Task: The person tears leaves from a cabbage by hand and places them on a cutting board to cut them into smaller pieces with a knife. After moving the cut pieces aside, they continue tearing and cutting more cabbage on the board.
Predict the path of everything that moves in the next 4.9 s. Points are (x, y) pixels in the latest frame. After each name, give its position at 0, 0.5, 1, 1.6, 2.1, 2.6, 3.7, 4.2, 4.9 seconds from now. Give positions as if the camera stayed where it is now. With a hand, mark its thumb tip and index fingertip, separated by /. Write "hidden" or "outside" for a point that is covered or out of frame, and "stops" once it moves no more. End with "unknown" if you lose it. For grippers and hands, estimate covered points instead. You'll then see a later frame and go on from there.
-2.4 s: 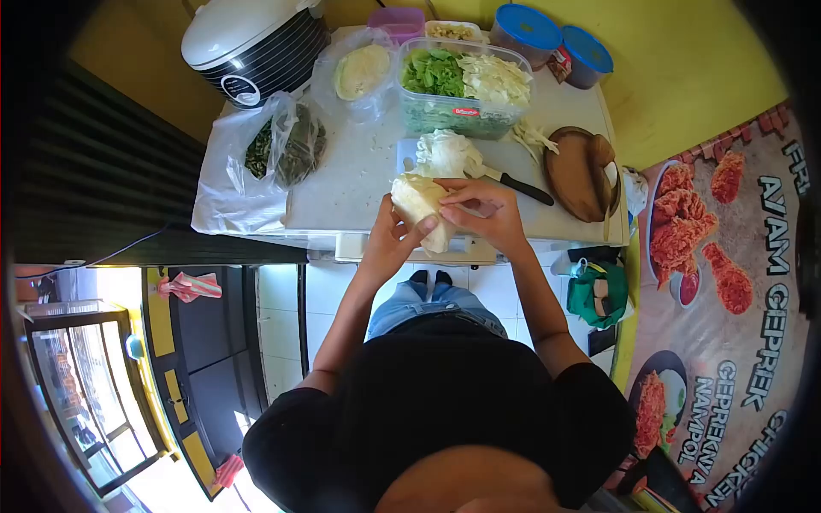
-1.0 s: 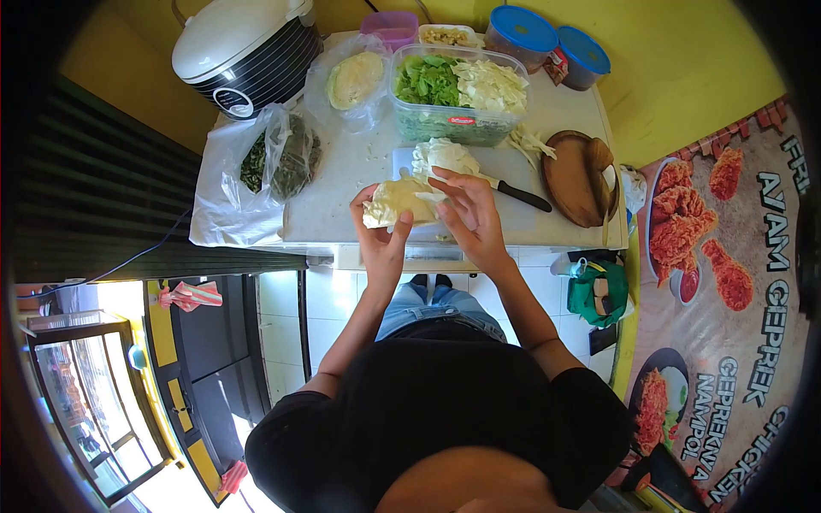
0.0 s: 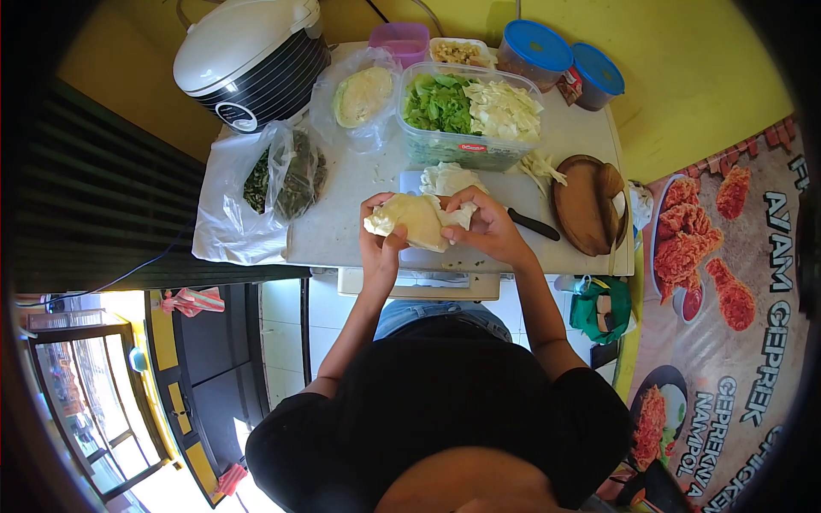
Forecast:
pale cabbage wedge: (408, 219) (419, 248) (420, 244) (424, 238) (410, 227) (410, 227) (428, 268) (438, 258) (442, 271)
torn cabbage leaves: (459, 214) (459, 228) (466, 221) (474, 212) (475, 223) (470, 229) (502, 241) (508, 278) (512, 228)
left hand: (398, 219)/(388, 194) (428, 265)/(398, 212) (428, 265)/(400, 208) (383, 223)/(421, 211) (373, 213)/(405, 200) (383, 217)/(390, 193) (449, 288)/(392, 238) (462, 281)/(419, 215) (464, 288)/(420, 224)
right hand: (447, 236)/(450, 216) (442, 225)/(434, 201) (452, 208)/(436, 220) (462, 197)/(451, 211) (440, 224)/(452, 218) (439, 246)/(464, 229) (482, 239)/(442, 208) (494, 256)/(463, 250) (492, 221)/(476, 250)

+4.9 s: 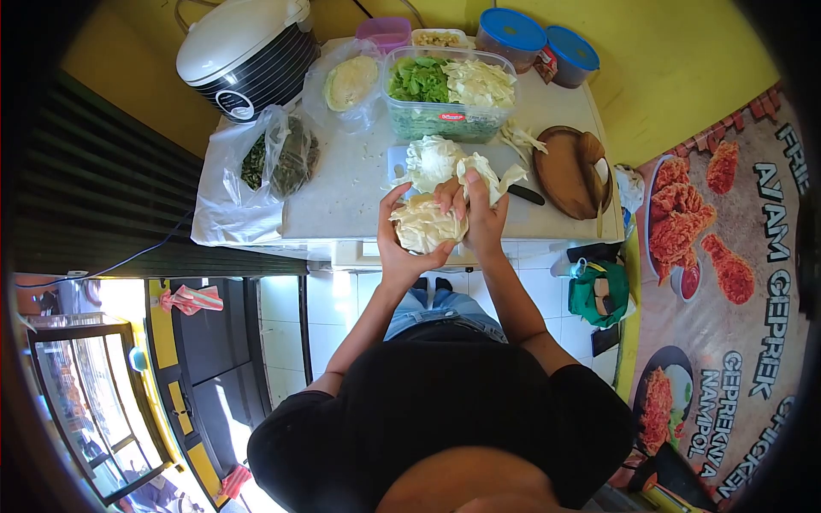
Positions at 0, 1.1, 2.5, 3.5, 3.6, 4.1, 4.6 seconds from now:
pale cabbage wedge: (427, 224) (437, 199) (349, 162) (330, 161) stops
white leafy cabbage chunk: (434, 162) (434, 162) (431, 165) (369, 141) (368, 141) (376, 144) (376, 144)
black-handled knife: (518, 191) (518, 191) (518, 191) (518, 191) (518, 191) (483, 178) (494, 167)
torn cabbage leaves: (490, 177) (478, 121) (393, 164) (355, 173) (358, 174) (382, 178) (382, 178)
left hand: (450, 243)/(406, 186) (443, 221)/(417, 155) (354, 159)/(330, 136) (369, 173)/(345, 146) (385, 185)/(362, 153) (392, 194)/(381, 170) (452, 209)/(457, 189)
right hand: (471, 172)/(458, 201) (483, 140)/(490, 174) (440, 193)/(424, 151) (393, 181)/(355, 134) (398, 191)/(357, 134) (487, 199)/(480, 167) (503, 182)/(508, 175)

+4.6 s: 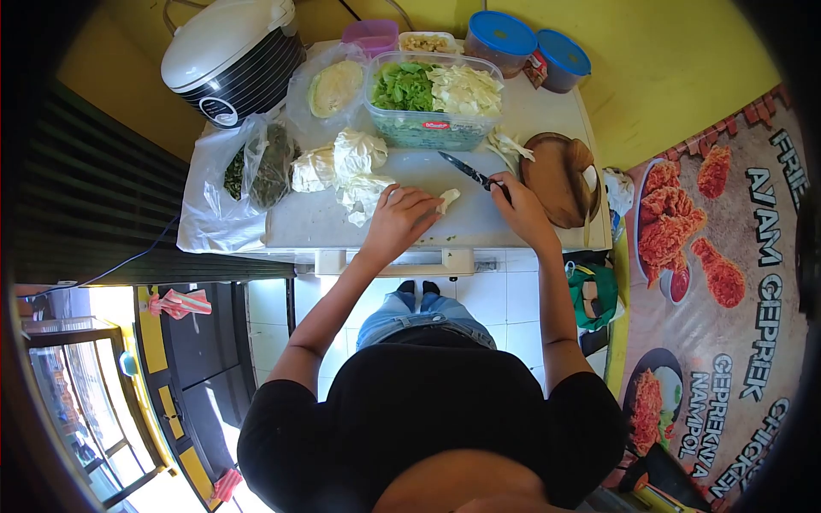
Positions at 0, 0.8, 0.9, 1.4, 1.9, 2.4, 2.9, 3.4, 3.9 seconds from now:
black-handled knife: (478, 177) (416, 199) (405, 202) (473, 95) (466, 172) (461, 185) (457, 188) (461, 181) (462, 181)
small cabbage strip: (446, 200) (358, 186) (352, 191) (397, 200) (425, 191) (440, 196) (436, 203) (439, 196) (425, 189)
left hand: (435, 218)/(440, 199) (355, 201)/(348, 195) (350, 206)/(342, 201) (388, 212)/(382, 206) (424, 202)/(419, 189) (429, 208)/(429, 198) (427, 203)/(425, 194) (427, 206)/(425, 179) (416, 193)/(405, 169)
right hand: (487, 192)/(494, 184) (414, 209)/(424, 199) (406, 209)/(417, 197) (458, 108)/(467, 108) (473, 188)/(465, 169) (440, 204)/(446, 199) (444, 205)/(451, 214) (442, 196)/(446, 201) (448, 201)/(453, 194)

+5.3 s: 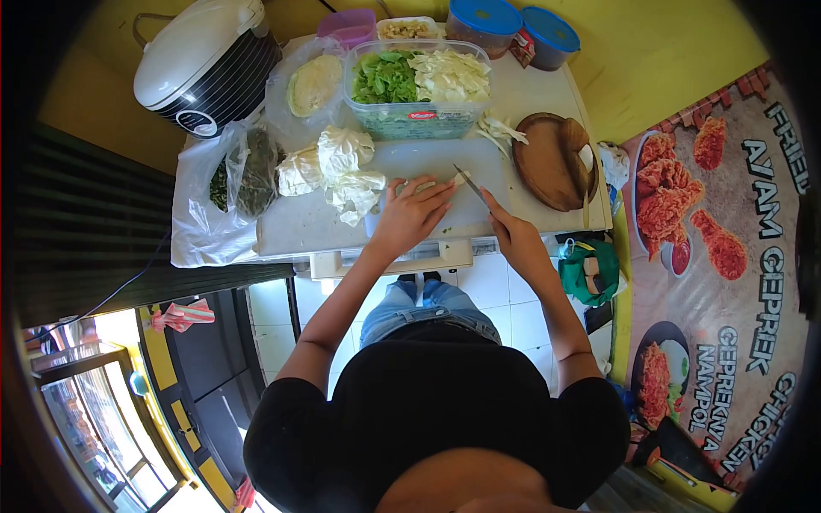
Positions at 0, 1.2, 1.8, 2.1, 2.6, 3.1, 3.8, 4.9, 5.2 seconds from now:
black-handled knife: (480, 194) (448, 202) (440, 200) (440, 201) (434, 202) (443, 211) (503, 186) (483, 174) (460, 177)
small cabbage strip: (458, 180) (425, 187) (423, 187) (424, 187) (419, 186) (421, 184) (462, 180) hidden hidden
left hand: (446, 208)/(454, 189) (414, 196)/(412, 186) (413, 197)/(408, 185) (411, 198)/(406, 185) (410, 196)/(403, 186) (406, 194)/(400, 177) (474, 191)/(467, 177) (433, 59)/(436, 45) (367, 188)/(362, 174)
right hand: (490, 220)/(483, 188) (461, 230)/(452, 195) (454, 233)/(446, 196) (455, 234)/(448, 197) (448, 233)/(440, 196) (457, 238)/(447, 206) (506, 208)/(504, 179) (487, 193)/(480, 166) (466, 196)/(459, 171)

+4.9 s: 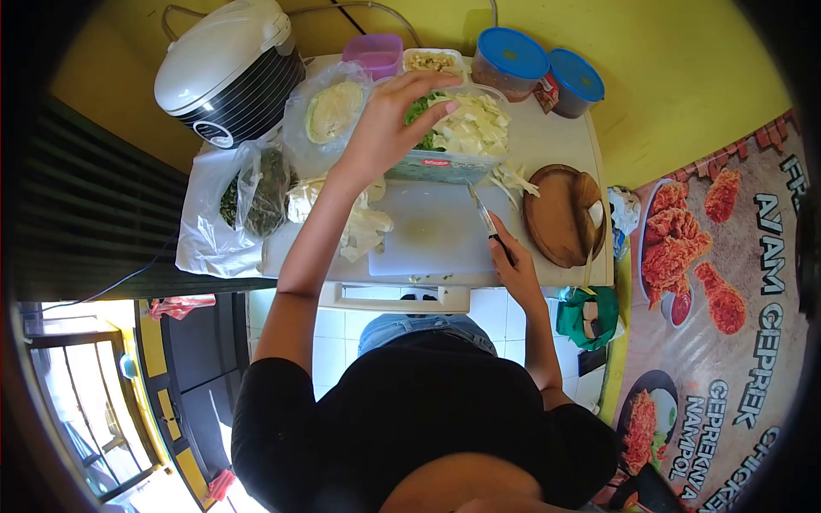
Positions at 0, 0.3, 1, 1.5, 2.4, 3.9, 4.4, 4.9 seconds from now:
black-handled knife: (490, 226) (467, 226) (457, 251) (482, 250) (448, 249) (472, 255) (447, 237) (449, 243)
torn cabbage leaves: (364, 231) (365, 230) (374, 235) (430, 236) (419, 229) (430, 225) stops
left hand: (453, 111)/(457, 94) (374, 232)/(370, 218) (367, 269)/(371, 258) (445, 260)/(446, 236) (423, 247)/(397, 196) (419, 255)/(428, 234) stops
right hand: (491, 245)/(489, 216) (470, 247)/(467, 220) (461, 273)/(459, 243) (482, 270)/(484, 242) (459, 274)/(454, 241) (475, 279)/(476, 248) (457, 268)/(453, 231) (457, 277)/(454, 241)

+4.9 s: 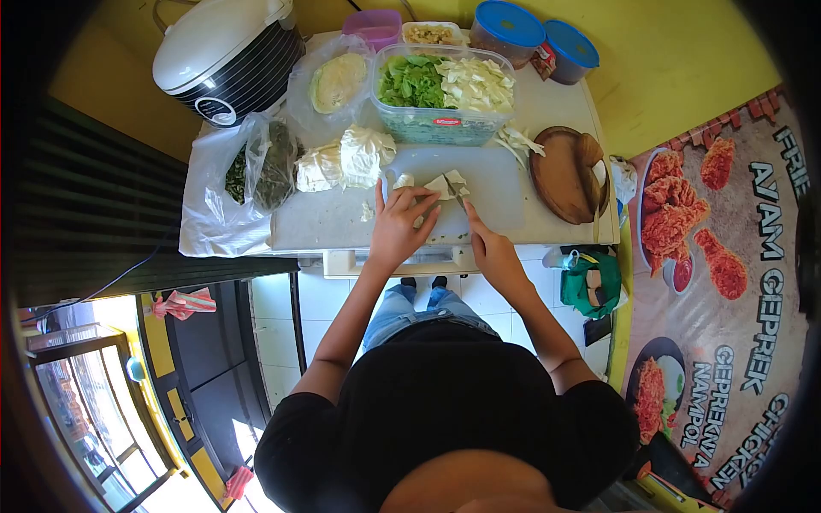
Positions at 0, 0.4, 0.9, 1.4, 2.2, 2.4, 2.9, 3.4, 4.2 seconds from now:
black-handled knife: (462, 203) (477, 208) (485, 212) (460, 203) (465, 218) (475, 220) (466, 222) (456, 218) (484, 215)
torn cabbage leaves: (440, 187) (444, 189) (443, 190) (445, 191) (445, 193) (446, 191) (443, 195) (441, 195) (460, 185)
left hand: (435, 212)/(437, 195) (436, 213)/(437, 192) (439, 214)/(442, 198) (438, 215)/(440, 200) (436, 214)/(439, 200) (438, 216)/(441, 198) (434, 212)/(438, 199) (434, 213)/(430, 200) (447, 194)/(448, 185)
right hand: (471, 235)/(467, 199) (481, 232)/(479, 200) (489, 235)/(488, 202) (471, 233)/(463, 199) (479, 253)/(473, 217) (483, 248)/(481, 216) (471, 244)/(469, 213) (462, 249)/(462, 212) (490, 248)/(490, 216)

